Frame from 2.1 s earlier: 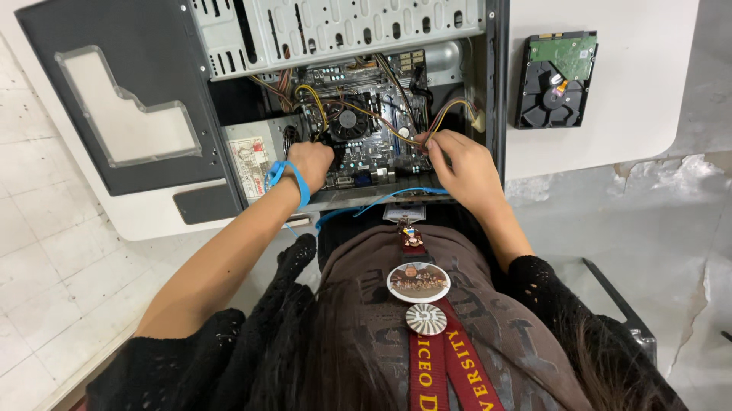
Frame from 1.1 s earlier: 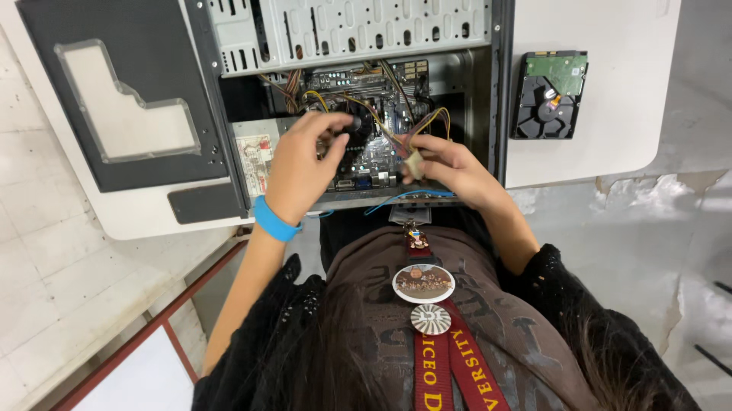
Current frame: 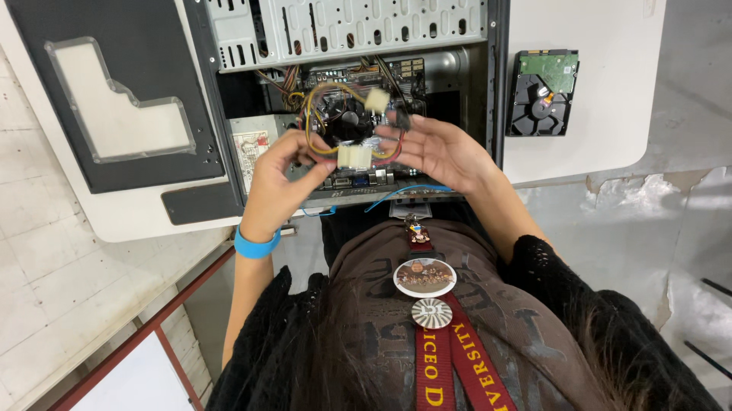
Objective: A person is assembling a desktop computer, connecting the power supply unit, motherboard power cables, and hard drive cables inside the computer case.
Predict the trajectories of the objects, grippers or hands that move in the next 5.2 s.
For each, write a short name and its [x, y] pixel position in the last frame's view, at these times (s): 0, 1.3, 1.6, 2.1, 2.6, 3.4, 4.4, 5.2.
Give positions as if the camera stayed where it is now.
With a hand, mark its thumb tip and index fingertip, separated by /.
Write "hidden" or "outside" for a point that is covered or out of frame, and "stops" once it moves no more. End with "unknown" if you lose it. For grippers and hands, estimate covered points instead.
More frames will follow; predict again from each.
hard drive with green circuit board: [542, 92] [542, 92] [542, 92] [542, 92] [552, 85] [467, 129] [421, 174] [444, 126]
multicolored power cable with white connectors: [355, 151] [385, 193] [369, 182] [316, 171] [301, 166] [351, 175] [362, 153] [300, 202]
left hand: [334, 173]/[329, 155] [346, 231]/[351, 200] [423, 226]/[427, 190] [385, 192]/[389, 199] [336, 174]/[370, 180] [388, 183]/[386, 167] [383, 163]/[381, 190] [409, 203]/[407, 166]
right hand: [418, 124]/[392, 121] [452, 191]/[446, 171] [431, 225]/[434, 210] [543, 93]/[592, 93] [530, 88]/[599, 70] [443, 176]/[523, 81] [443, 191]/[393, 206] [459, 127]/[427, 119]

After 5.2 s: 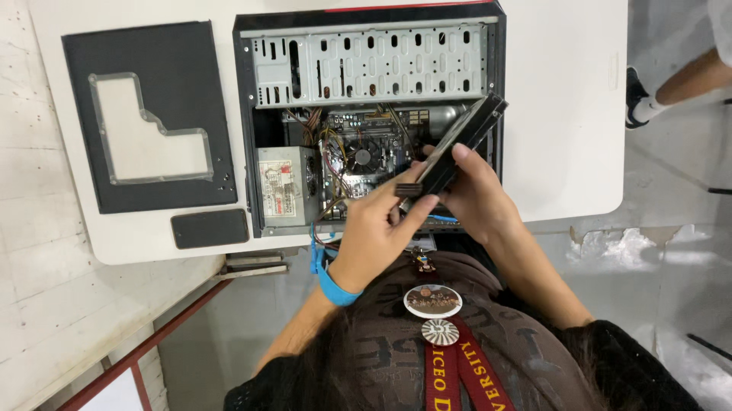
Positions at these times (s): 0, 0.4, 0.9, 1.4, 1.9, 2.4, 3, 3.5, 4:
hard drive with green circuit board: [454, 154] [474, 159] [474, 152] [473, 145] [472, 144] [462, 151] [459, 153] [511, 92] [513, 77]
multicolored power cable with white connectors: [332, 208] [318, 210] [321, 191] [320, 180] [329, 169] [343, 156] [354, 164] [397, 163] [381, 162]
left hand: [433, 207]/[429, 179] [389, 198]/[404, 210] [414, 213]/[402, 214] [410, 209]/[395, 215] [410, 206]/[395, 209] [400, 210]/[390, 216] [407, 212]/[396, 213] [394, 186]/[409, 149] [452, 209]/[468, 212]
right hand: [468, 155]/[437, 151] [521, 129]/[458, 152] [526, 124]/[457, 151] [517, 114]/[450, 142] [507, 116]/[447, 138] [497, 125]/[445, 148] [482, 127]/[442, 143] [533, 83]/[529, 69] [540, 55]/[528, 59]

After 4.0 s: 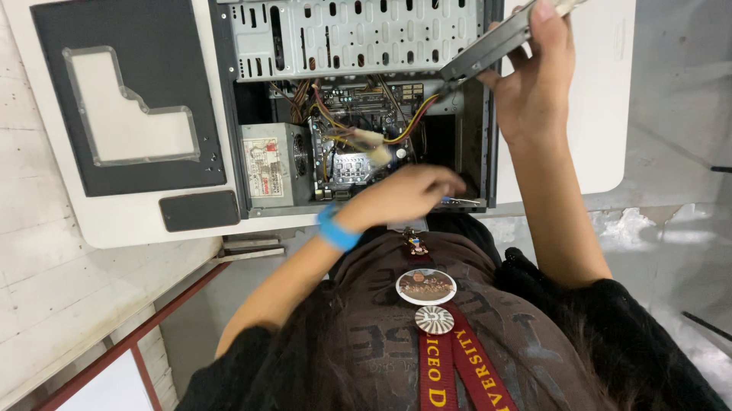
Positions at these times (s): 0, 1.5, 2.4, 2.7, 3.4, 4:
hard drive with green circuit board: [507, 38] [512, 40] [486, 55] [498, 56] [534, 56] [531, 44]
left hand: [448, 193]/[465, 196] [476, 168]/[479, 159] [464, 184]/[464, 187] [459, 177]/[456, 166] [460, 189]/[454, 188] [408, 127]/[420, 137]
right hand: [543, 21]/[531, 27] [538, 14]/[513, 36] [503, 35]/[477, 60] [525, 35]/[497, 55] [556, 44]/[522, 66] [567, 20]/[533, 48]

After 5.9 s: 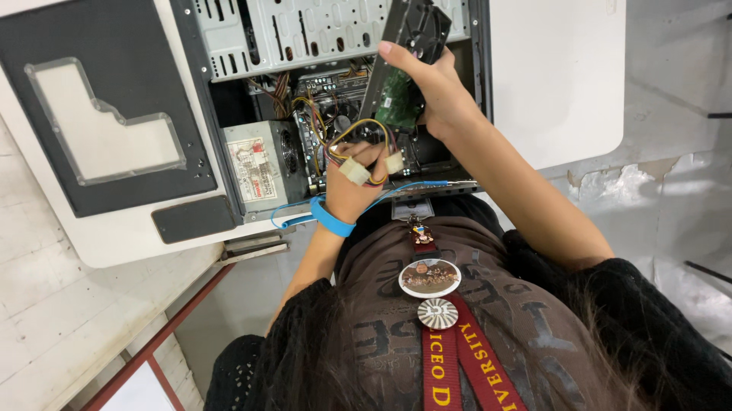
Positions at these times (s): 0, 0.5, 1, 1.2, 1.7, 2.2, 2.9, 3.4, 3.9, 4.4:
hard drive with green circuit board: [404, 65] [411, 58] [443, 49] [424, 61] [404, 61] [408, 64] [411, 67] [418, 65] [427, 54] [497, 23]
multicolored power cable with white connectors: [356, 169] [350, 170] [359, 166] [363, 168] [339, 168] [346, 167] [349, 166] [350, 155] [357, 162] [383, 119]
black SATA data cable: [368, 134] [378, 134] [387, 127] [390, 127] [391, 134] [392, 132] [391, 134] [399, 131] [400, 126] [442, 92]
left hand: [384, 157]/[390, 158] [376, 154]/[379, 163] [391, 150]/[403, 132] [388, 148]/[398, 152] [397, 149]/[410, 154] [398, 151]/[405, 157] [401, 154]/[409, 159] [407, 146]/[415, 166] [398, 151]/[402, 140] [336, 153]/[333, 137]
right hand: [387, 54]/[419, 49] [414, 37]/[418, 47] [480, 10]/[432, 29] [454, 19]/[418, 34] [428, 40]/[422, 34] [425, 39]/[426, 35] [426, 44]/[432, 31] [435, 43]/[442, 21] [453, 24]/[460, 9] outside

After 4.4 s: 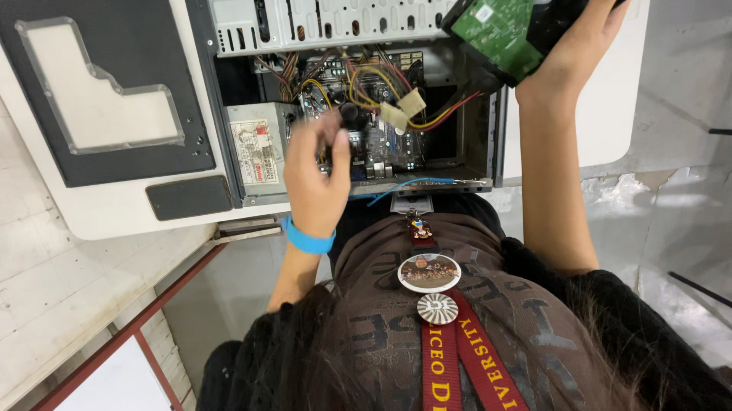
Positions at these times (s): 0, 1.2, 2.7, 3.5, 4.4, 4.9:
hard drive with green circuit board: [526, 21] [472, 59] [379, 100] [385, 94] [374, 81] [381, 75]
multicolored power cable with white connectors: [399, 112] [384, 182] [382, 162] stops
black SATA data cable: [463, 89] [410, 158] hidden hidden hidden hidden
left hand: [348, 144]/[345, 126] [389, 164]/[392, 164] [397, 129]/[370, 106] [373, 126]/[369, 109] [389, 90]/[371, 74] [396, 92]/[383, 68]
right hand: outside [484, 24]/[453, 49] [385, 76]/[380, 100] [407, 64]/[411, 76] [368, 74]/[394, 60] [371, 72]/[377, 66]

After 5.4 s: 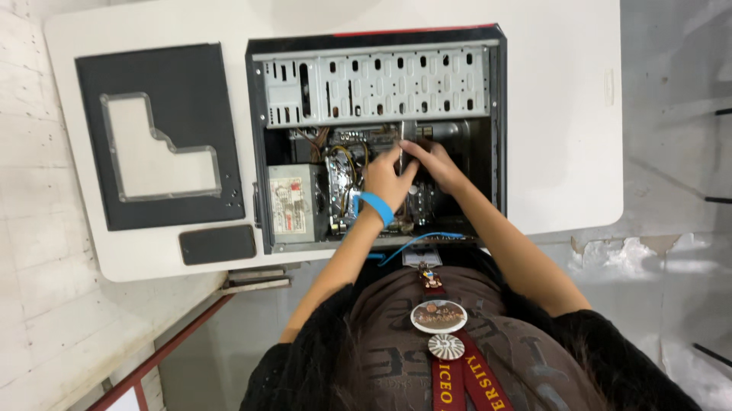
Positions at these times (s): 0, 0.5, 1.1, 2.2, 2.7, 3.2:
hard drive with green circuit board: [405, 143] [401, 142] [399, 136] [399, 136] [393, 134] [394, 133]
left hand: [419, 166]/[407, 145] [418, 154]/[400, 137] [421, 155]/[394, 133] [421, 149]/[404, 119] [424, 141]/[406, 112] [424, 142]/[407, 110]
right hand: [396, 147]/[398, 148] [399, 134]/[411, 127] [400, 131]/[418, 125] [397, 128]/[401, 125] [395, 129]/[405, 118] [394, 127]/[399, 125]

